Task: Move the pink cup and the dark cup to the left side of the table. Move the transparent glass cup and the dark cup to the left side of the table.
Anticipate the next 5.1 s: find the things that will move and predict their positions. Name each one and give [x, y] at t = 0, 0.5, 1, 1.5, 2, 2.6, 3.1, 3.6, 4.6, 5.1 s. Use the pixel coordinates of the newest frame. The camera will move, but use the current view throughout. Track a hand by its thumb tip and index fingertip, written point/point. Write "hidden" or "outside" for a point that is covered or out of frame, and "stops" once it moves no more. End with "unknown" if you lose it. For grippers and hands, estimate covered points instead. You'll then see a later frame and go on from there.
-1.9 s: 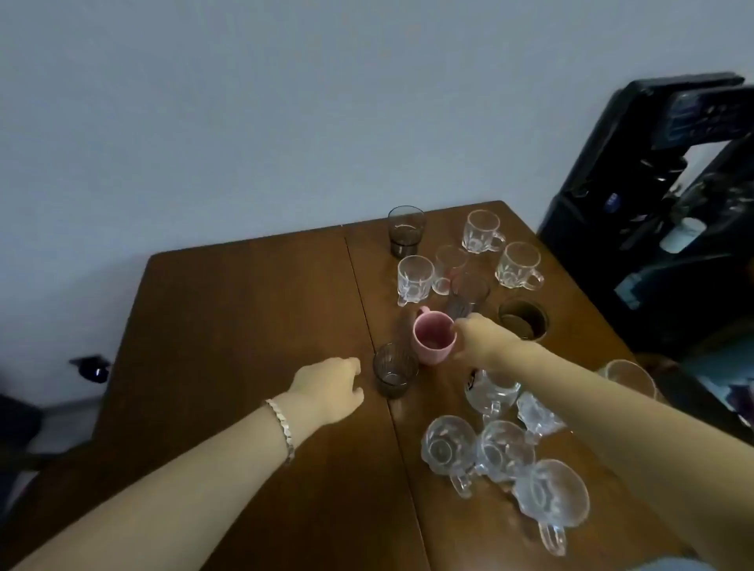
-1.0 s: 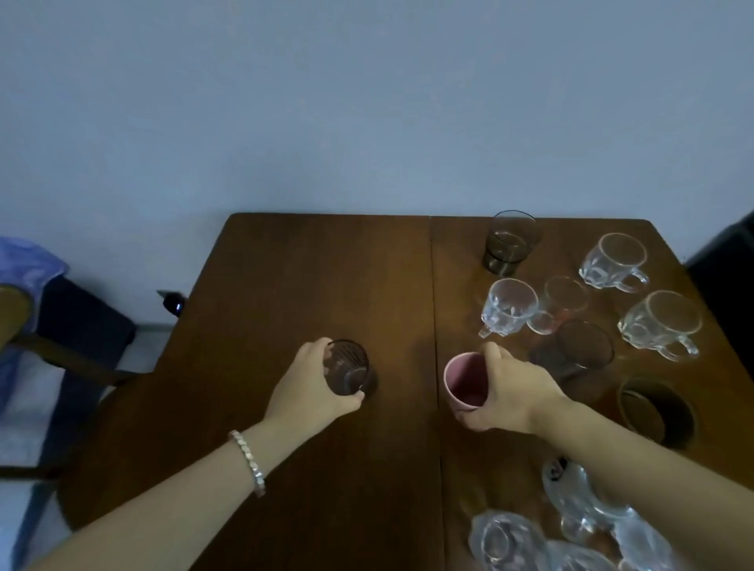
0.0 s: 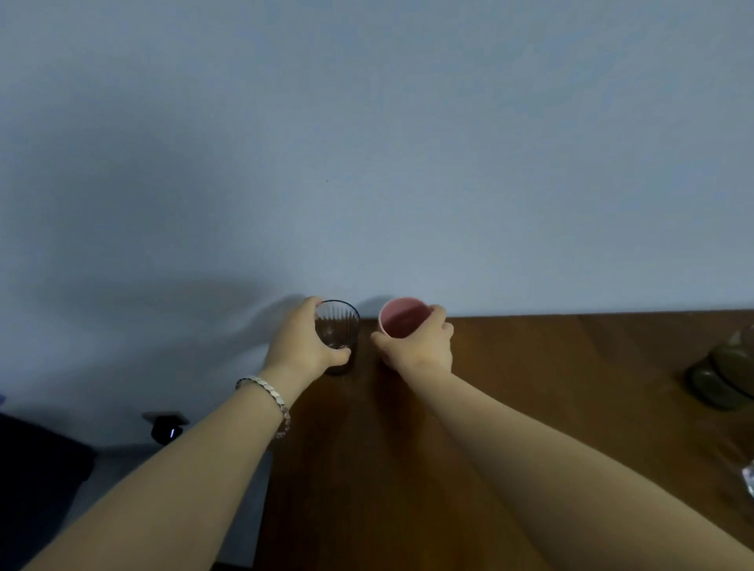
pink ceramic mug: [403, 324] [387, 327] stops
clear faceted glass mug: [748, 477] [748, 477] [748, 477] [748, 477] outside [730, 505] [502, 375] [463, 326] [452, 328] [452, 328]
dark ribbed glass tumbler: outside outside outside outside outside outside [658, 440] [537, 325] [516, 321] [516, 321]
left hand: [350, 351]/[321, 301] [346, 357]/[304, 297] [647, 563]/[628, 555] outside outside outside [568, 403]/[506, 350] [491, 341]/[456, 300] [738, 524]/[687, 489] outside
right hand: [374, 332]/[428, 305] [410, 400]/[432, 356] outside outside outside outside [676, 487]/[668, 381] [537, 347]/[548, 288] outside outside

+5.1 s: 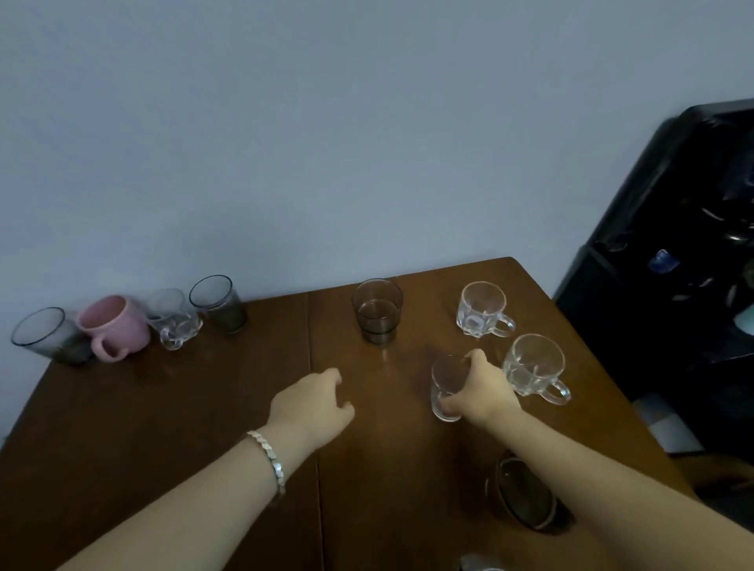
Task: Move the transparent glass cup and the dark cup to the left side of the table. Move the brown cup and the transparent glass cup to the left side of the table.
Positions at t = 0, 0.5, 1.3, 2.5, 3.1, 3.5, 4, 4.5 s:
wide smoky brown glass: [378, 311] [384, 298] [148, 480] [50, 380] [37, 386] stops
clear tumbler with red print: [449, 387] [476, 347] [296, 427] [94, 375] stops
clear jar mug with black print: [481, 563] [481, 563] [481, 563] [481, 563] [481, 563] [481, 563] outside [436, 548]
brown cup with orange sleeve: [524, 492] [524, 492] [524, 492] [524, 492] [524, 492] [522, 482] [542, 482] [554, 484]
left hand: [355, 395]/[343, 373] [408, 313]/[366, 271] [163, 516]/[115, 429] [38, 402]/[8, 351] [109, 458]/[125, 446] [296, 542]/[306, 520] outside/[479, 524] outside/[427, 516]
right hand: [438, 400]/[461, 366] [465, 356]/[480, 314] [265, 466]/[284, 389] [50, 393]/[100, 349] [204, 563]/[230, 531] [495, 528]/[502, 476] [540, 539]/[559, 439] [548, 557]/[562, 423]

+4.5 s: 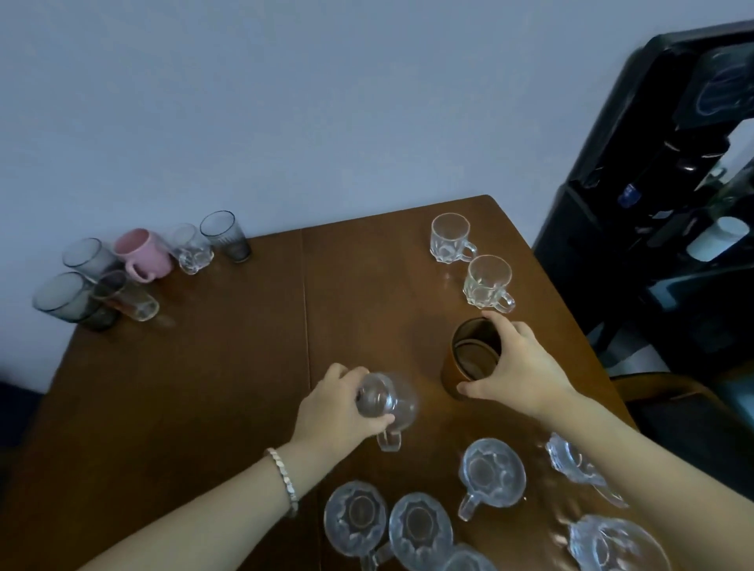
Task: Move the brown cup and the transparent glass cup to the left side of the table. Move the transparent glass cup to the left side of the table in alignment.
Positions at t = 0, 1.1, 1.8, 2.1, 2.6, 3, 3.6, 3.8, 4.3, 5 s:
clear jar mug with black print: [386, 403] [176, 280] [171, 285] stops
brown cup with orange sleeve: [474, 354] [222, 273] [214, 272] stops
clear faceted glass mug: [356, 518] [356, 518] [356, 518] [356, 518] [356, 518] [365, 508] [98, 444] [35, 399] [69, 353] [59, 353]
clear faceted glass mug: [492, 472] [492, 472] [492, 472] [492, 472] [478, 465] [488, 444] [227, 425] [157, 416] [110, 347] [114, 341]
left hand: [396, 413]/[375, 373] [167, 274]/[154, 262] [180, 318]/[182, 317] [253, 395]/[262, 388] [337, 501]/[335, 458] [378, 547]/[364, 464] [87, 479]/[74, 415] [22, 426]/[10, 373] [51, 371]/[46, 327] [63, 371]/[69, 339]
right hand: [452, 389]/[479, 306] [192, 290]/[221, 240] [240, 361]/[257, 348] [352, 445]/[355, 424] [459, 486]/[477, 431] [471, 486]/[492, 403] [199, 470]/[213, 385] [121, 455]/[142, 379] [74, 371]/[103, 317] [131, 420]/[163, 392]

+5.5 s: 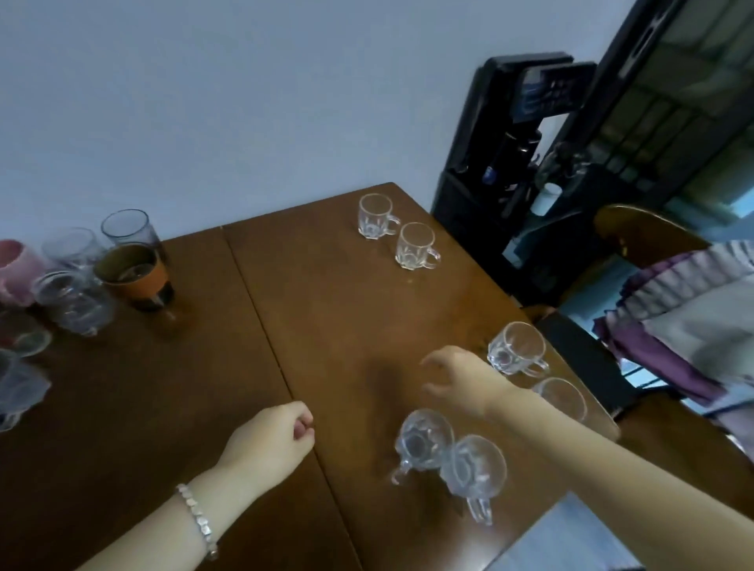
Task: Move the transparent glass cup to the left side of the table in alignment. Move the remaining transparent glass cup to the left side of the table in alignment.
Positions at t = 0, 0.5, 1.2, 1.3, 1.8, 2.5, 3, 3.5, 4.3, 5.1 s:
clear faceted glass mug: [424, 439] [424, 439] [345, 432] [284, 437] [68, 380] [100, 347] [86, 354] stops
clear faceted glass mug: [517, 350] [498, 350] [433, 363] [402, 372] [231, 408] [156, 328] [146, 329] stops
clear faceted glass mug: [474, 467] [474, 467] [474, 467] [474, 467] [474, 467] [474, 467] [474, 467] [474, 467] [469, 465] outside
clear faceted glass mug: [557, 401] [557, 401] [557, 401] [557, 401] [557, 401] [557, 401] [557, 401] [557, 401] [520, 393] [142, 508]
left hand: [314, 426]/[318, 415] [402, 417]/[391, 397] [373, 447]/[329, 394] [315, 450]/[264, 402] [87, 389]/[26, 354] [103, 348]/[55, 330] [118, 352]/[112, 331] [361, 410]/[358, 390] [491, 489]/[453, 423] outside
right hand: [423, 386]/[419, 363] [512, 366]/[499, 322] [441, 389]/[428, 324] [408, 399]/[392, 334] [193, 439]/[204, 368] [117, 345]/[144, 294] [212, 403]/[222, 384] [485, 381]/[480, 355] [503, 419]/[499, 360] [157, 535]/[173, 440]

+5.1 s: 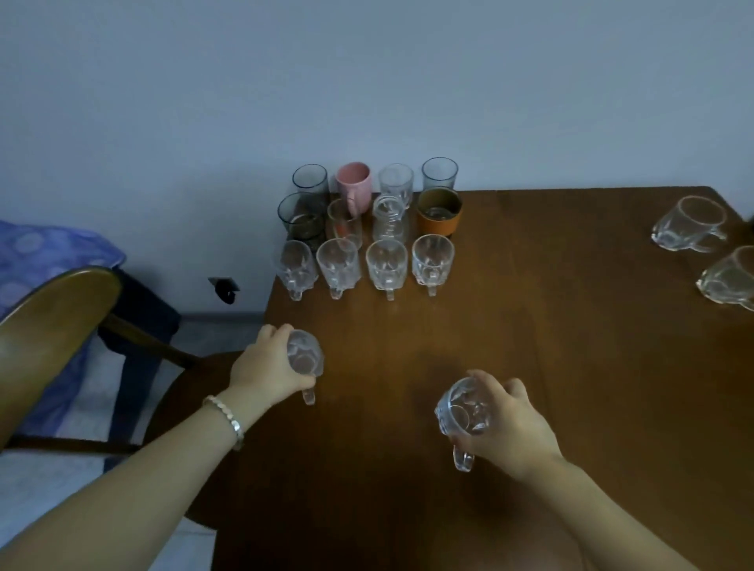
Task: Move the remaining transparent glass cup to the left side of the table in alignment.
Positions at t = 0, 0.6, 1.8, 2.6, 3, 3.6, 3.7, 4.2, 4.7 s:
clear faceted glass mug: [303, 356] [286, 322] [276, 327] stops
clear faceted glass mug: [464, 409] [322, 324] stops
clear faceted glass mug: [689, 224] [689, 224] [689, 224] [689, 224] [689, 219] [679, 268] [678, 291] [491, 347] [394, 321]
clear faceted glass mug: [729, 278] [729, 278] [729, 278] [716, 278] outside outside outside [596, 344] [484, 371]
left hand: [318, 379]/[292, 326] [287, 343]/[283, 294] [469, 341]/[459, 334] [716, 290]/[700, 288] [746, 225]/[704, 187] [742, 276]/[699, 234] [750, 300]/[702, 253] [549, 371]/[496, 307] [406, 342]/[386, 287]
right hand: [449, 432]/[466, 365] [313, 346]/[332, 298] [531, 392]/[531, 375] [750, 296]/outside outside outside outside [620, 375]/[614, 304] [464, 386]/[488, 329]

